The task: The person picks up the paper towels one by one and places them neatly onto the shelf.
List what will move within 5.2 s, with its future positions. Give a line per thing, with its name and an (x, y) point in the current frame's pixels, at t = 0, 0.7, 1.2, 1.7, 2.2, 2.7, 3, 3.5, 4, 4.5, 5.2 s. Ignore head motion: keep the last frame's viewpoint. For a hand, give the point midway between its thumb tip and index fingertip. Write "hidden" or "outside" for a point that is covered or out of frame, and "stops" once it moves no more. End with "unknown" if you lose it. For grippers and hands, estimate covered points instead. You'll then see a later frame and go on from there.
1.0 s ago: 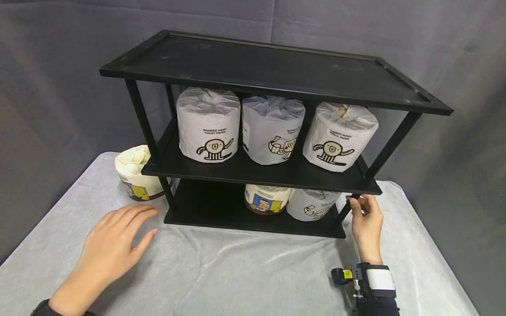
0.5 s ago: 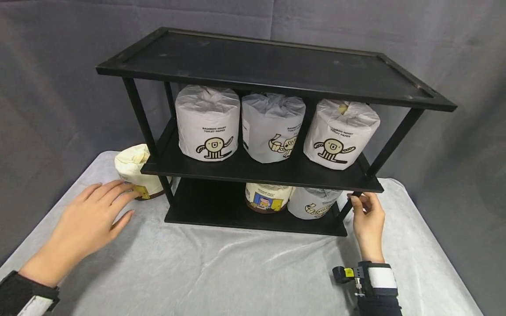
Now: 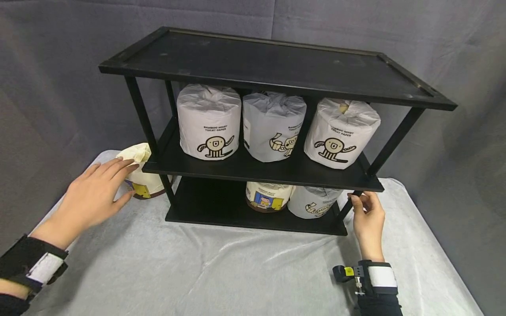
cream-wrapped paper roll with yellow and blue print: (141, 170) (141, 170) (136, 173) (129, 176) (121, 189) (118, 204) (122, 210) (140, 216) (160, 219) (177, 219) (202, 210)
left hand: (143, 178) (147, 175) (147, 176) (143, 179) (134, 193) (132, 212) (137, 219) (152, 227) (169, 228) (185, 228) (209, 219)

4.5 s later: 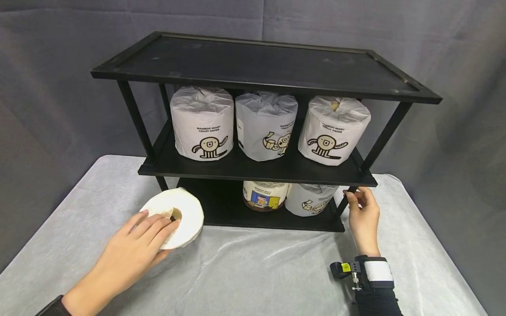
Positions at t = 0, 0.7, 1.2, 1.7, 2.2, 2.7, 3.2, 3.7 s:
cream-wrapped paper roll with yellow and blue print: (172, 219) (197, 209) (202, 209) (202, 208) (204, 203) (204, 195) (204, 190) (204, 188)
left hand: (181, 228) (206, 218) (213, 214) (213, 209) (215, 200) (215, 192) (214, 187) (216, 184)

